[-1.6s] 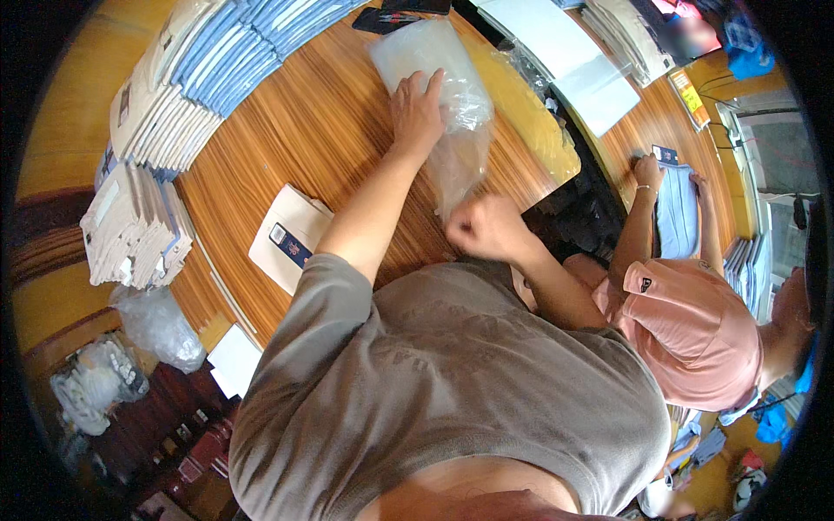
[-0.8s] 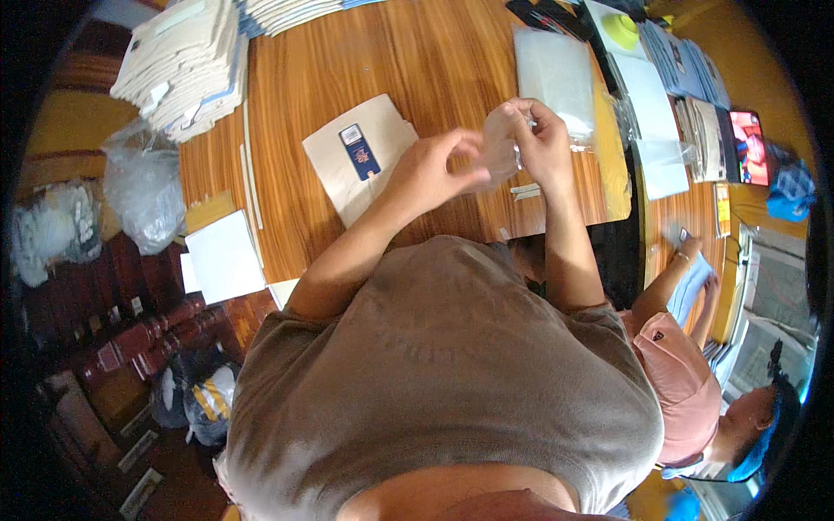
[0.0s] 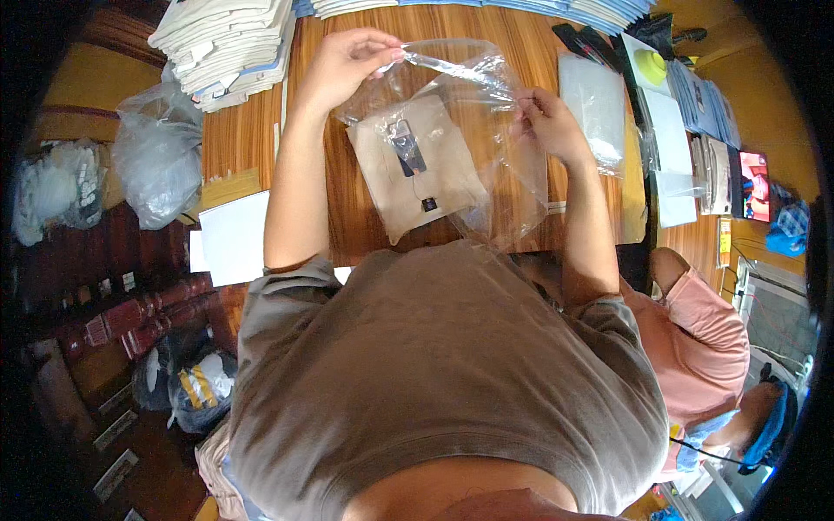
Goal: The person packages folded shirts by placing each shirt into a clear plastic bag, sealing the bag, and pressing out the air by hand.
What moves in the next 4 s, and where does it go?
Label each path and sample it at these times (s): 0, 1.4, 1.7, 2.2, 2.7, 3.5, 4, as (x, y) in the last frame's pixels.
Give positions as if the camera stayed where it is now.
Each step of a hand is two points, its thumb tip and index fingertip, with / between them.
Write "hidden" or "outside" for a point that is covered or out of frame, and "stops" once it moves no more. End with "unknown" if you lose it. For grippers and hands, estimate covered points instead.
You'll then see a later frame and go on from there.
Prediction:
folded beige shirt with dark tag: (416, 167) (416, 167) (416, 167) (417, 173) (415, 172) (414, 182) (394, 131)
clear plastic bag: (450, 124) (375, 61) (377, 71) (391, 90) (392, 116) (412, 171) (386, 133)
left hand: (397, 51)/(398, 44) (345, 107)/(346, 110) (357, 127)/(354, 126) (363, 152)/(365, 156) (376, 186)/(368, 182) (390, 257)/(389, 253) (442, 173)/(442, 168)
right hand: (519, 102)/(512, 103) (430, 85)/(435, 79) (434, 99)/(438, 99) (453, 124)/(455, 121) (455, 164)/(464, 156) (487, 234)/(487, 230) (452, 185)/(453, 189)

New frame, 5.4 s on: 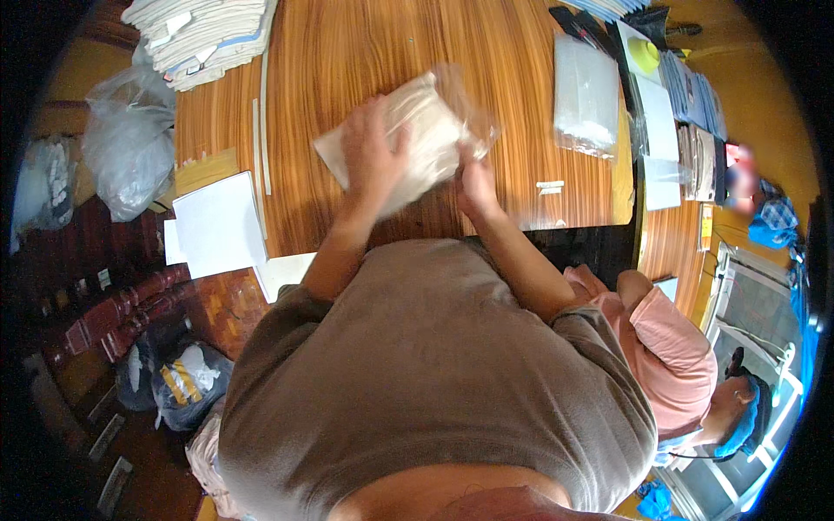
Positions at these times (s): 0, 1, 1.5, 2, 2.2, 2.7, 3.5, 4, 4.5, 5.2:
folded beige shirt with dark tag: (397, 146) (400, 101) (402, 101) (401, 108) (399, 110) (399, 113) (402, 114) (400, 115) (405, 117) (403, 131)
clear plastic bag: (410, 138) (401, 114) (405, 114) (407, 123) (407, 126) (408, 130) (410, 128) (407, 127) (411, 129) (402, 133)
left hand: (406, 125)/(383, 101) (455, 162)/(474, 135) (454, 169)/(475, 144) (435, 149)/(458, 132) (438, 153)/(460, 133) (438, 148)/(462, 133) (441, 151)/(465, 135) (440, 153)/(463, 135) (428, 209)/(443, 165) (371, 156)/(383, 160)
right hand: (459, 142)/(447, 147) (492, 161)/(481, 153) (480, 179)/(475, 166) (474, 197)/(470, 189) (476, 213)/(473, 202) (448, 225)/(447, 218) (433, 242)/(426, 229) (429, 247)/(417, 235) (494, 187)/(485, 170) (470, 122)/(470, 125)

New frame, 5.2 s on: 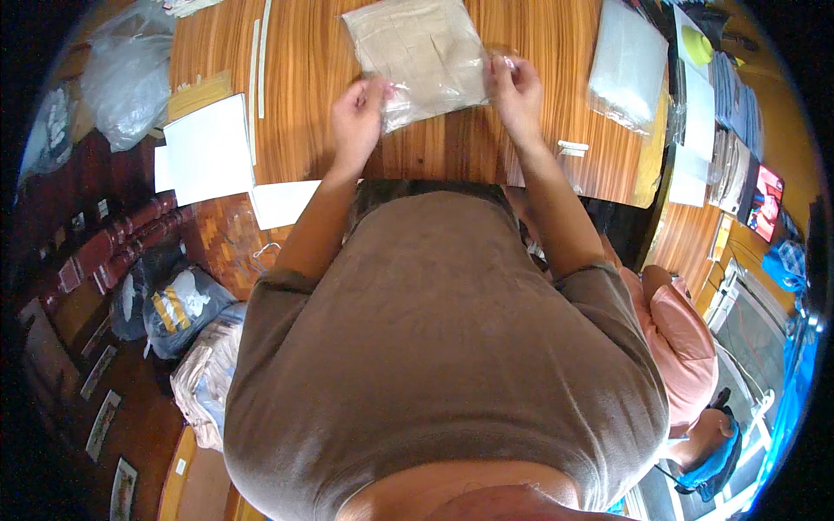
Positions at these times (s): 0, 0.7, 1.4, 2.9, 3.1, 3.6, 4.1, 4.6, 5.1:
folded beige shirt with dark tag: (417, 59) (410, 48) (416, 42) (444, 91) (449, 58) (438, 73) hidden hidden hidden
clear plastic bag: (417, 61) (410, 48) (416, 42) (444, 91) (449, 58) (438, 73) hidden hidden hidden
left hand: (378, 83)/(391, 89) (366, 66)/(360, 67) (430, 67)/(410, 27) (380, 84)/(370, 77) (363, 71)/(376, 62) (405, 95)/(404, 76) unknown
right hand: (496, 61)/(495, 64) (476, 41)/(482, 54) (443, 28)/outside (483, 81)/(497, 78) (496, 75)/(510, 67) (482, 112)/(505, 92) unknown

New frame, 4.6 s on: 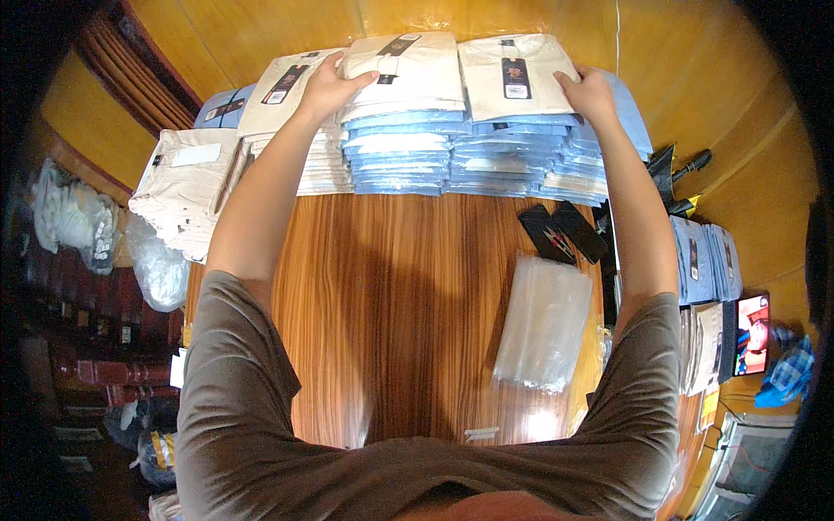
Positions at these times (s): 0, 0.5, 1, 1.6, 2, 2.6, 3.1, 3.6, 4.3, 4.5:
folded beige shirt with dark tag: (186, 167) (186, 167) (195, 152) (180, 171) (232, 262) (342, 404) (348, 401) (362, 392) (366, 379) (363, 387)
left hand: (376, 76)/(338, 58) (325, 196)/(312, 173) (249, 267)/(260, 255) (205, 181)/(216, 154) (206, 246)/(223, 223) (326, 408)/(320, 387) (319, 405)/(313, 383) (340, 450)/(340, 444) (338, 423)/(323, 425) (344, 423)/(328, 416)
right hand: (557, 72)/(568, 70) (461, 209)/(457, 202) (244, 156)/(260, 158) (210, 147)/(227, 143) (308, 278)/(330, 254) (369, 406)/(362, 385) (376, 385)/(393, 365) (402, 357)/(416, 338) (417, 412)/(426, 411) (514, 403)/(508, 401)

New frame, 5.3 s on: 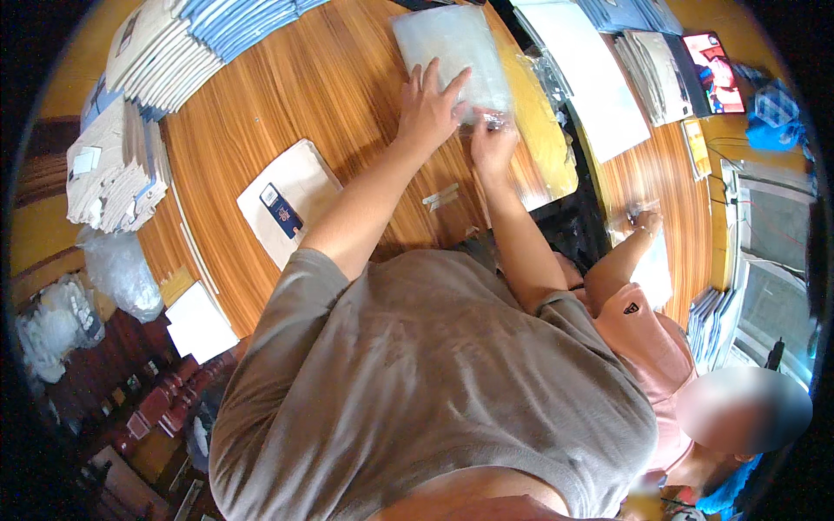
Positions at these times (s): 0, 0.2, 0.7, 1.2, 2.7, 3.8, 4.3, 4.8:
clear plastic bag: (453, 68) (462, 83) (487, 236) (321, 148) (346, 147) (404, 134) stops
clear plastic bag: hidden hidden (422, 174) (453, 200) (425, 198) (473, 158) (457, 132) (447, 133)
left hand: (463, 106)/(469, 69) (471, 96)/(470, 59) (465, 272)/(486, 220) (350, 167)/(365, 162) (349, 154)/(391, 149) (442, 124)/(435, 120) (442, 123)/(432, 121) (442, 145)/(432, 140)
right hand: (479, 111)/(484, 115) (477, 145)/(480, 151) (512, 253)/(502, 248) (473, 208)/(524, 202) (450, 170)/(453, 162) (467, 167)/(468, 153) (452, 127)/(446, 124) (455, 111)/(455, 101)

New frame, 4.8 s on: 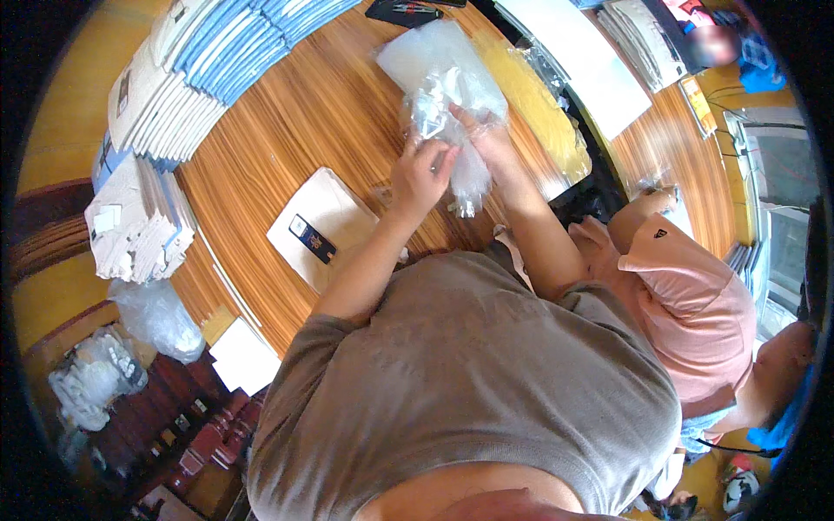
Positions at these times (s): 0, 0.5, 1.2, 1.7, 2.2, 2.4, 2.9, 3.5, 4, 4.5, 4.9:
clear plastic bag: (417, 150) (418, 153) (426, 150) (323, 202) (285, 221) (293, 210) (310, 227) (282, 161) (279, 160) (281, 155) (282, 163)
clear plastic bag: (459, 141) (458, 130) (453, 99) (444, 92) stops
left hand: (456, 152)/(446, 149) (454, 156)/(444, 153) (457, 161)/(448, 156) (342, 213)/(278, 175) (274, 237)/(258, 213) (273, 236)/(256, 215) (295, 240)/(271, 195) (271, 208)/(274, 191) (273, 197)/(276, 194) (285, 215)/(284, 215) (288, 233)/(287, 227)
right hand: (462, 118)/(459, 107) (478, 135)/(481, 118) (466, 135)/(466, 127) (392, 199)/(375, 202) (329, 190)/(320, 194) (317, 148)/(312, 161) (353, 185)/(353, 156) (285, 166)/(293, 161) (310, 148)/(317, 142) (338, 160)/(346, 152) (341, 170)/(349, 152)

